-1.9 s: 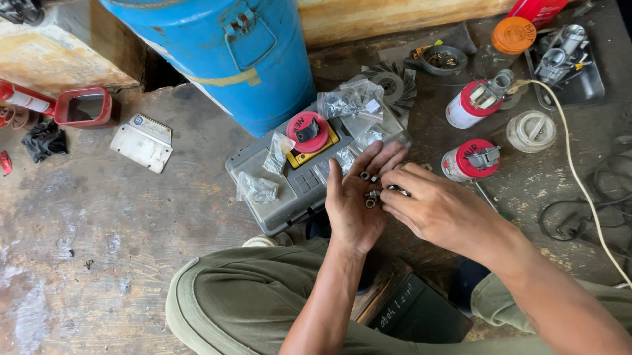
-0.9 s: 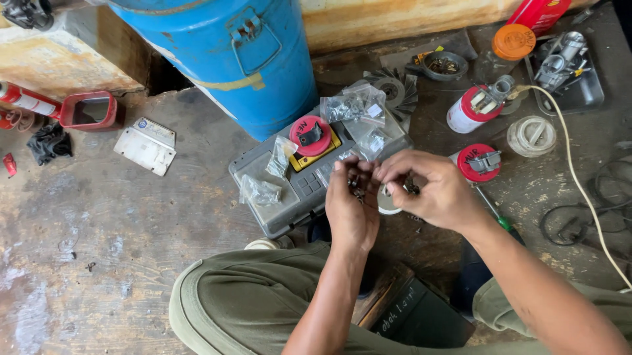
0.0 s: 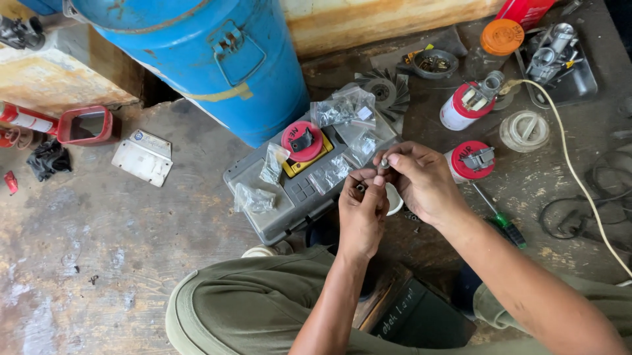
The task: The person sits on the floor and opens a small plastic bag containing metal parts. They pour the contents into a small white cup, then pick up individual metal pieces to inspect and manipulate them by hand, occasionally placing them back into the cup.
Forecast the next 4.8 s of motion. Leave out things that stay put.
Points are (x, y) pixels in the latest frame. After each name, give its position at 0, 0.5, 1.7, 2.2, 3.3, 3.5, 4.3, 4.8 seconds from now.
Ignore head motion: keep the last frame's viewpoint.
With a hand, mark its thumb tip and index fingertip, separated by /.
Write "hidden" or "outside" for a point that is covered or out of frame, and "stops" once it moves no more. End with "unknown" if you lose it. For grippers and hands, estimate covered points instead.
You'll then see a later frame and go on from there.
metal bolt: (383, 166) (381, 167) (376, 171) (379, 177) (369, 178) (370, 186) (381, 174) (382, 175)
handful of small metal nuts: (360, 188) (344, 191) (347, 192) (348, 194) (354, 197) (354, 190) hidden hidden
left hand: (380, 178)/(375, 176) (369, 174)/(366, 166) (361, 171)/(364, 168) (365, 175)/(366, 178) (306, 169)/(362, 145) (340, 165)/(357, 165) (365, 176)/(370, 180) (367, 177)/(370, 181)
right hand: (388, 158)/(384, 156) (390, 173)/(386, 164) (381, 186)/(377, 152) (375, 185)/(380, 173) (369, 193)/(363, 188) (380, 184)/(375, 179) (390, 185)/(385, 161) (390, 184)/(376, 166)

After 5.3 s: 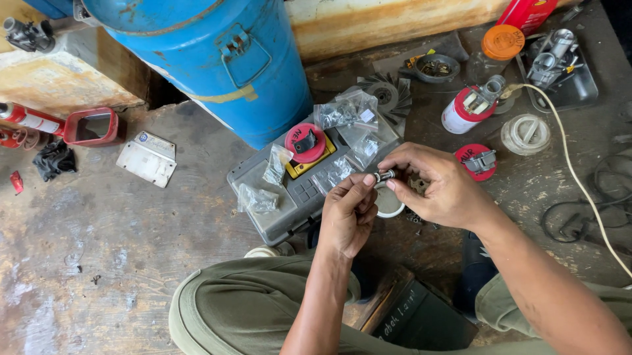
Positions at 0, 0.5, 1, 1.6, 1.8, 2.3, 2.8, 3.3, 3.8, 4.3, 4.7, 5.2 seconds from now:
metal bolt: (385, 176) (387, 174) (386, 174) (389, 175) (388, 174) (385, 175) (387, 176) (378, 186) (373, 201) (369, 214) (363, 212) (360, 211)
handful of small metal nuts: hidden hidden (360, 209) (361, 207) (361, 209) (361, 208) (358, 202) (359, 201) (357, 200) (352, 198) (346, 195) (346, 193)
left hand: (371, 179)/(373, 181) (372, 178)/(375, 182) (370, 176)/(374, 178) (372, 177)/(377, 179) (372, 177)/(377, 179) (372, 177)/(379, 175) (337, 165)/(374, 170) (307, 169)/(374, 150) (307, 172)/(367, 153) (301, 182)/(357, 155) (298, 189)/(349, 156) (302, 193)/(353, 159)
right hand: (392, 185)/(381, 170) (390, 180)/(380, 171) (386, 182)/(377, 172) (386, 180)/(379, 173) (387, 180)/(380, 172) (393, 181)/(387, 171) (393, 181)/(383, 172) (385, 189)/(376, 184) (373, 212)/(367, 211) (366, 218)/(363, 214) (360, 218)/(354, 213) (358, 219)/(357, 212)

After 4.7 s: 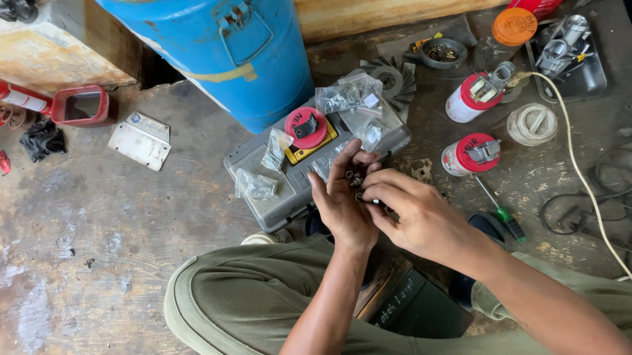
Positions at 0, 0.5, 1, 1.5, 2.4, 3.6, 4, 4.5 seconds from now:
metal bolt: (373, 201) (370, 200) (373, 194) (397, 162) (398, 163) (393, 159) (395, 154) (391, 160)
left hand: (305, 177)/(358, 143) (309, 180)/(362, 145) (316, 170)/(359, 148) (393, 168)/(391, 161) (392, 172)/(381, 160) (328, 156)/(372, 139) (326, 155)/(364, 132) (335, 160)/(362, 135)
right hand: (370, 207)/(364, 201) (368, 208)/(367, 201) (372, 203)/(376, 192) (400, 169)/(407, 157) (408, 168)/(404, 156) (404, 165)/(389, 143) (410, 163)/(395, 145) (404, 166)/(391, 152)

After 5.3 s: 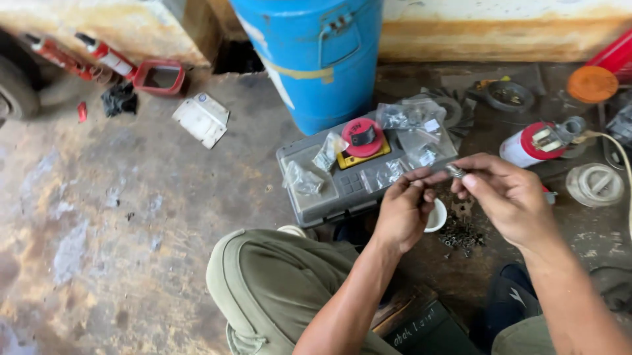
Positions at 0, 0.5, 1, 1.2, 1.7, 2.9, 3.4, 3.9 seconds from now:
metal bolt: (456, 172) (455, 163) (457, 159) (463, 154) (534, 133) outside outside (591, 230)
handful of small metal nuts: hidden hidden hidden hidden hidden (532, 197) (502, 203) hidden
left hand: (419, 184)/(425, 169) (419, 180)/(430, 172) (431, 190)/(444, 188) (449, 202)/(462, 205) (464, 208)/(476, 209) (528, 181)/(544, 187) (501, 193)/(510, 188) (508, 201)/(520, 216)
right hand: (467, 183)/(456, 166) (467, 172)/(457, 157) (471, 169)/(460, 155) (475, 164)/(463, 150) (556, 147)/(534, 129) outside outside (591, 249)/(600, 233)

